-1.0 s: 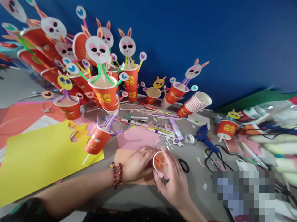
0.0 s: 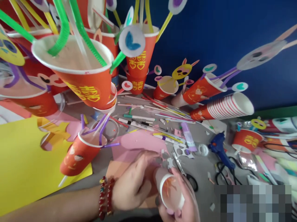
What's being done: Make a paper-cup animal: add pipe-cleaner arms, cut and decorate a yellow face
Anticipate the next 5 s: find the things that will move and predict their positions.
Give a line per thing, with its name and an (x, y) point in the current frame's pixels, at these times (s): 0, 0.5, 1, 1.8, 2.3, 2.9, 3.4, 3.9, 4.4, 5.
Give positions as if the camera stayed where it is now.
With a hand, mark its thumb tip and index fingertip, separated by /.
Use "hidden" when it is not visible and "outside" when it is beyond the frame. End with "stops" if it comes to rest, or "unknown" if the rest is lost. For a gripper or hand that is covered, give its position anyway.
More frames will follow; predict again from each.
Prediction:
white paper cup with pink and orange decorations: (169, 189) (198, 210) (190, 208) (230, 205) (245, 213) (226, 213) (203, 210) (213, 220) (209, 212) (213, 216)
peach paper sheet with cutouts: (132, 182) (142, 187) (138, 177) (155, 186) (154, 185) (167, 166) (163, 162) stops
red cup with purple straws and no face: (81, 154) (81, 154) (81, 154) (81, 154) (81, 154) (81, 154) (81, 154) (104, 153) (103, 131) (103, 131)
yellow paper sheet: (32, 163) (32, 163) (32, 163) (32, 163) (32, 163) (32, 163) (32, 163) (32, 163) (32, 163) outside
left hand: (146, 181)/(163, 158) (159, 192)/(172, 180) (140, 221)/(152, 181) outside/(173, 191) outside/(163, 194) (173, 197)/(177, 170) (6, 176)/(4, 154) (99, 170)/(98, 147) (56, 162)/(54, 143) (67, 192)/(77, 170)
right hand: (171, 197)/(177, 174) (186, 211)/(217, 196) (189, 213)/(208, 192) (228, 205)/(261, 197) (242, 214)/(283, 209) (224, 217)/(252, 200) (208, 220)/(222, 189) outside/(233, 204) outside/(229, 197) outside/(236, 202)

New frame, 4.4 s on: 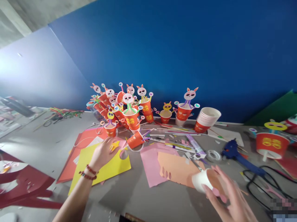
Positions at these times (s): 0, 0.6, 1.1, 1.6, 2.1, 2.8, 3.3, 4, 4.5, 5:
white paper cup with pink and orange decorations: (206, 182) (206, 182) (212, 186) (234, 200) (211, 202) (199, 194) (195, 197) (195, 197) (197, 198) (201, 199)
yellow paper sheet: (102, 163) (96, 163) (99, 168) (154, 180) (150, 174) (146, 167) stops
left hand: (121, 147)/(120, 142) (122, 171)/(126, 160) (104, 177)/(110, 161) outside/(198, 202) (184, 211)/(188, 188) (192, 203)/(193, 181) (193, 206)/(195, 185) (193, 206)/(194, 185) (195, 206)/(195, 185) (200, 208)/(202, 187)
right hand: (208, 188)/(216, 169) (208, 187)/(216, 168) (212, 188)/(222, 169) (235, 205)/(251, 185) (211, 210)/(217, 183) (212, 218)/(227, 194) (213, 217)/(213, 196) (217, 217)/(214, 197) outside/(226, 199) (193, 210)/(206, 181)

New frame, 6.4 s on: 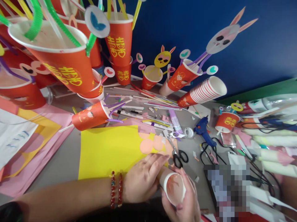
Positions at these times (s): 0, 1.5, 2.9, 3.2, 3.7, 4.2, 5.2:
white paper cup with pink and orange decorations: (172, 186) (175, 186) (180, 193) (180, 191) (176, 188) (182, 195) (174, 174)
left hand: (156, 177)/(170, 158) (164, 185)/(175, 172) (172, 207)/(176, 206) (181, 215)/(172, 205) (175, 206)/(170, 203) (176, 207)/(172, 204) (162, 188)/(164, 182)
right hand: (167, 185)/(181, 169) (183, 202)/(193, 175) (175, 196)/(182, 175) (174, 196)/(176, 170) (176, 195)/(173, 166) (193, 210)/(187, 169) (134, 110)/(134, 104)

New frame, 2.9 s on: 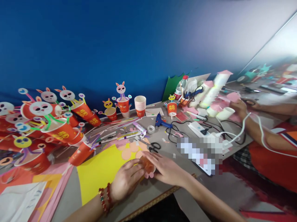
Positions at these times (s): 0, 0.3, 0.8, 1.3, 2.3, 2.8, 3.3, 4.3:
black and silver pen: hidden hidden hidden hidden hidden (117, 123) (122, 128) (143, 131)
right hand: (152, 173)/(141, 152) (153, 174)/(141, 154) (157, 174)/(142, 153) (163, 173)/(145, 148) (108, 136)/(107, 132) (118, 123)/(121, 127) (121, 129)/(124, 131) (149, 126)/(145, 127)

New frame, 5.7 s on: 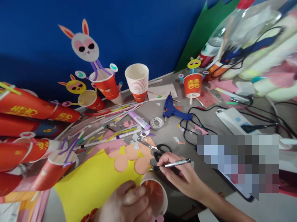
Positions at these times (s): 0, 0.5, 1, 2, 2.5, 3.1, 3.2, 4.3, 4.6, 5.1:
white paper cup with pink and orange decorations: (155, 196) (153, 195) (153, 199) (154, 195) (154, 198) (156, 200) (156, 201) (155, 199) (156, 200) (154, 203)
black and silver pen: (174, 164) (168, 162) (165, 164) (176, 183) outside outside outside outside outside outside
left hand: (152, 211)/(151, 206) (149, 213)/(150, 211) (150, 220)/(151, 218) (146, 213)/(154, 208) (148, 219)/(153, 213) (149, 221)/(151, 217) outside/(151, 217) (149, 221)/(152, 214) (150, 221)/(151, 215) outside/(151, 215)
right hand: (162, 166)/(160, 170) (157, 164)/(157, 170) (159, 169)/(158, 174) (170, 187)/(169, 191) (174, 213)/(174, 221) outside outside (174, 214)/(171, 216) outside outside

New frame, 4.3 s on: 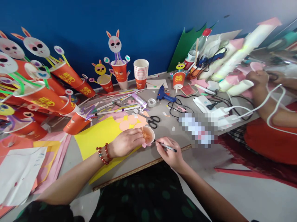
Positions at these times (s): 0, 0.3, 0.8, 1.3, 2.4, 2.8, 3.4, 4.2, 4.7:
black and silver pen: (166, 146) (169, 151) (145, 161) (146, 162) (130, 118) (123, 122) (124, 122) (122, 125) (126, 120)
right hand: (158, 143)/(157, 145) (160, 147)/(158, 147) (143, 152)/(138, 155) (144, 152)/(142, 161) (128, 123)/(132, 126) (127, 129)/(129, 130) (125, 129)/(129, 132) (123, 131)/(129, 132) (126, 127)/(131, 130)

